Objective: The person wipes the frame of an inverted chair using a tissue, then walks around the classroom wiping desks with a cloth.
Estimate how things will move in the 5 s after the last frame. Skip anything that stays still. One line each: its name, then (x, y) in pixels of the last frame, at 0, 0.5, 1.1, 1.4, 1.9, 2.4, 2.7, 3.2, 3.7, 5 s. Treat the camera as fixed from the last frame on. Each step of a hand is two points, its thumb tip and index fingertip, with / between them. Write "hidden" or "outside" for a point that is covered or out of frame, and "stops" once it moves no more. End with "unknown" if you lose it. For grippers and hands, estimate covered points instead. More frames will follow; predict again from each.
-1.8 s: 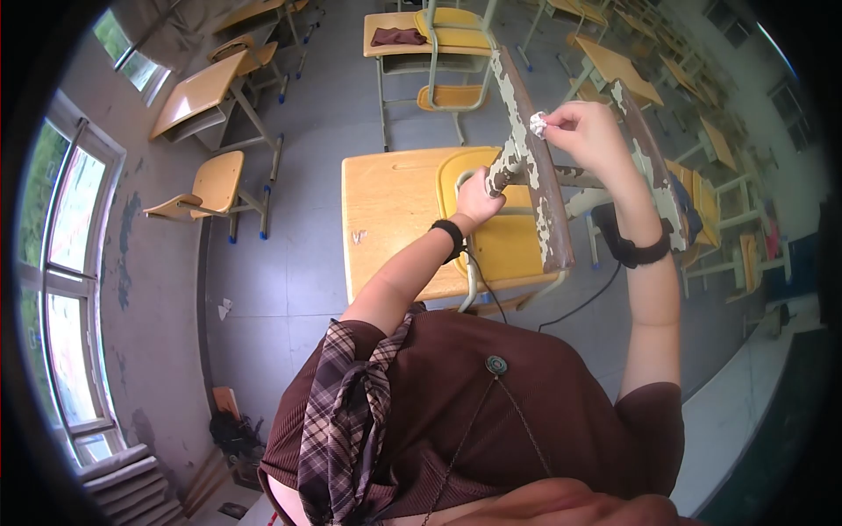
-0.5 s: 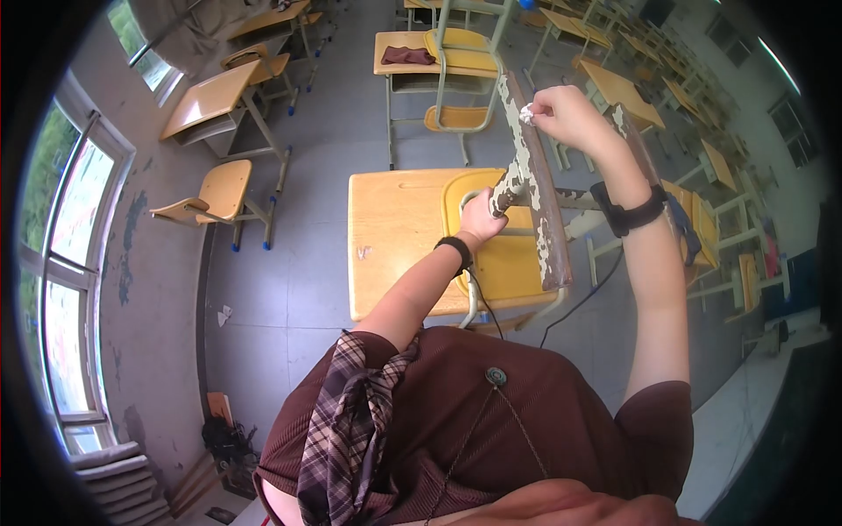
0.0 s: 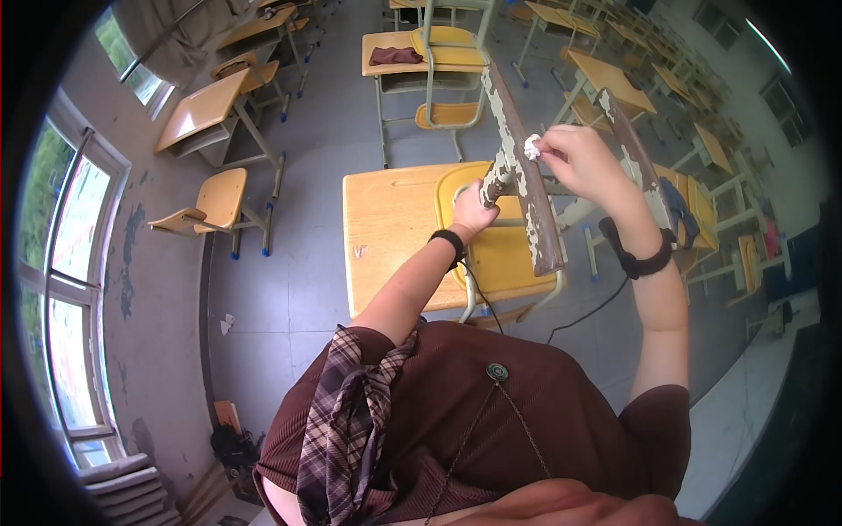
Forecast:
crumpled white tissue: (533, 146) (552, 203) (576, 238) (589, 235) (563, 222) (561, 224) (560, 227) (549, 180) (524, 134) (505, 113)
right hand: (544, 154)/(541, 148) (567, 215)/(562, 207) (583, 244)/(576, 241) (598, 240)/(586, 231) (575, 225)/(570, 225) (567, 230)/(565, 223) (571, 234)/(569, 228) (558, 184)/(560, 180) (532, 134)/(533, 128) (515, 111)/(517, 109)

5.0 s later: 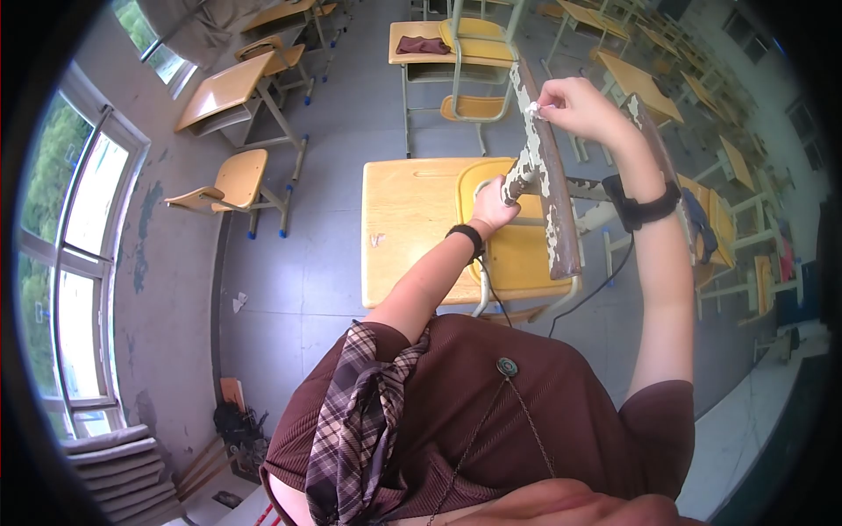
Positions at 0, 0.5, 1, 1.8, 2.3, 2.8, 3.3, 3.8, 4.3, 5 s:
crumpled white tissue: (533, 110) (553, 171) (562, 204) (565, 218) (535, 109) (542, 137) (568, 219) (590, 235) (598, 261) (535, 478)
left hand: (514, 202)/(507, 188) (514, 202)/(506, 187) (476, 247)/(466, 218) (400, 289)/(390, 275) (433, 340)/(425, 321) (441, 340)/(434, 322) (453, 345)/(447, 328) (460, 353)/(456, 339) (449, 347)/(451, 331) (433, 383)/(445, 377)
right hand: (543, 110)/(544, 107) (564, 178)/(564, 174) (574, 209)/(572, 206) (578, 220)/(580, 216) (544, 109)/(543, 105) (551, 137)/(550, 134) (580, 227)/(581, 226) (599, 238)/(594, 232) (603, 270)/(600, 269) (531, 485)/(531, 485)

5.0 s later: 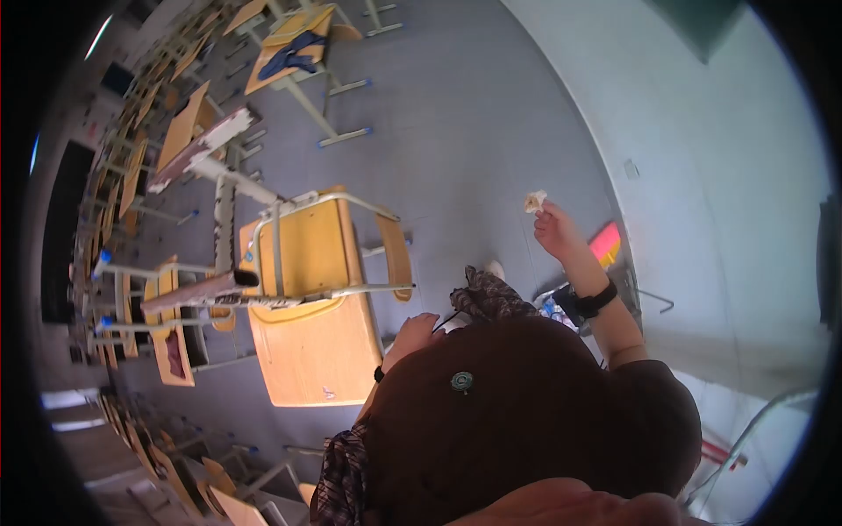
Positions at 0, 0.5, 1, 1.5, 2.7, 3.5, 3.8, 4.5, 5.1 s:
crumpled white tissue: (534, 201) (642, 311) hidden hidden hidden hidden hidden hidden hidden
left hand: (442, 333)/(437, 320) (545, 300)/(547, 288) (588, 271)/(586, 261) (545, 204)/(543, 200) (363, 68)/(361, 75) (305, 79)/(304, 87) (287, 90)/(280, 93) (253, 83)/(248, 88) (250, 86)/(250, 89)
right hand: (543, 204)/(544, 203) (645, 312)/(643, 310) (634, 304)/(633, 307) (592, 221)/(593, 225) (431, 40)/(434, 42) (321, 42)/(316, 42) (291, 48)/(283, 47) (278, 64)/(272, 60) (290, 57)/(288, 52)

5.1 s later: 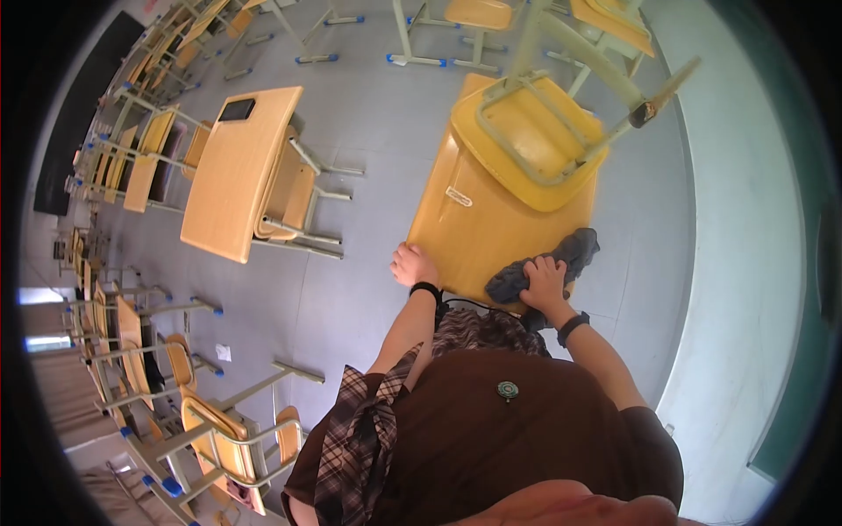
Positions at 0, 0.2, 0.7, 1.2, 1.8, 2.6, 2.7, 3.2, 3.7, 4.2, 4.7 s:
blue denim cloth: (542, 270) (540, 263) (543, 254) (546, 293) (552, 280) (566, 236) (565, 236) (554, 265) (534, 281) (492, 249) (534, 263)
right hand: (527, 287)/(530, 276) (524, 274)/(528, 263) (525, 255)/(530, 246) (542, 303)/(548, 294) (550, 286)/(554, 275) (566, 232)/(570, 221) (566, 231)/(570, 221) (551, 270)/(556, 259) (519, 290)/(523, 280) (465, 252)/(470, 238) (557, 284)/(565, 249)

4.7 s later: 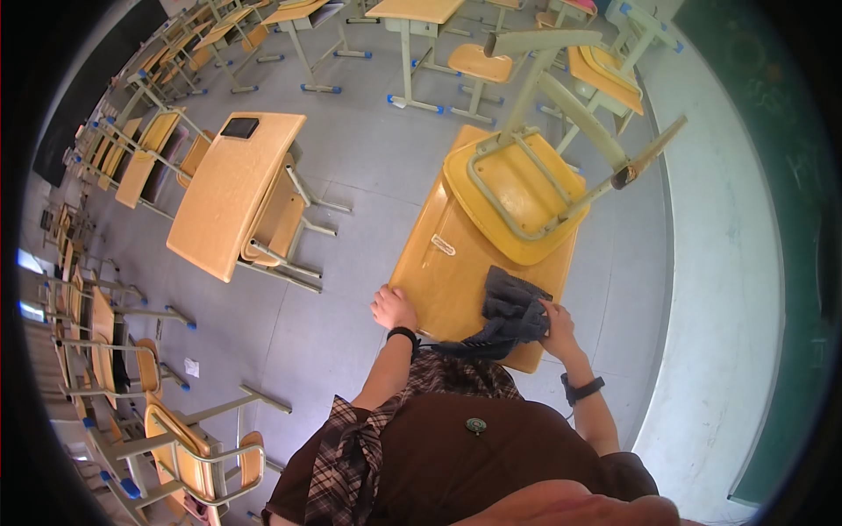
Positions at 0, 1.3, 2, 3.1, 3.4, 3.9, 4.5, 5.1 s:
blue denim cloth: (510, 313) (503, 310) (526, 312) (506, 324) (504, 324) (505, 315) (509, 337) (517, 317)
right hand: (532, 334)/(541, 300) (505, 337)/(506, 304) (582, 296)/(571, 293) (493, 327)/(480, 322) (510, 325)/(505, 310) (487, 310)/(491, 282) (493, 346)/(502, 314) (512, 310)/(529, 282)

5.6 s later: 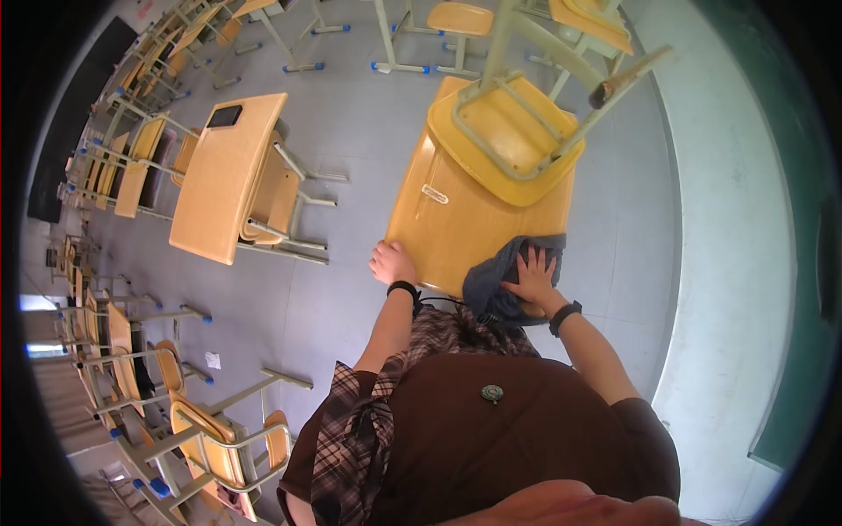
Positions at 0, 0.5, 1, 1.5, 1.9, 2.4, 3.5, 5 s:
left hand: (391, 243)/(382, 243) (406, 254)/(390, 245) (538, 414)/(569, 397) outside outside unknown

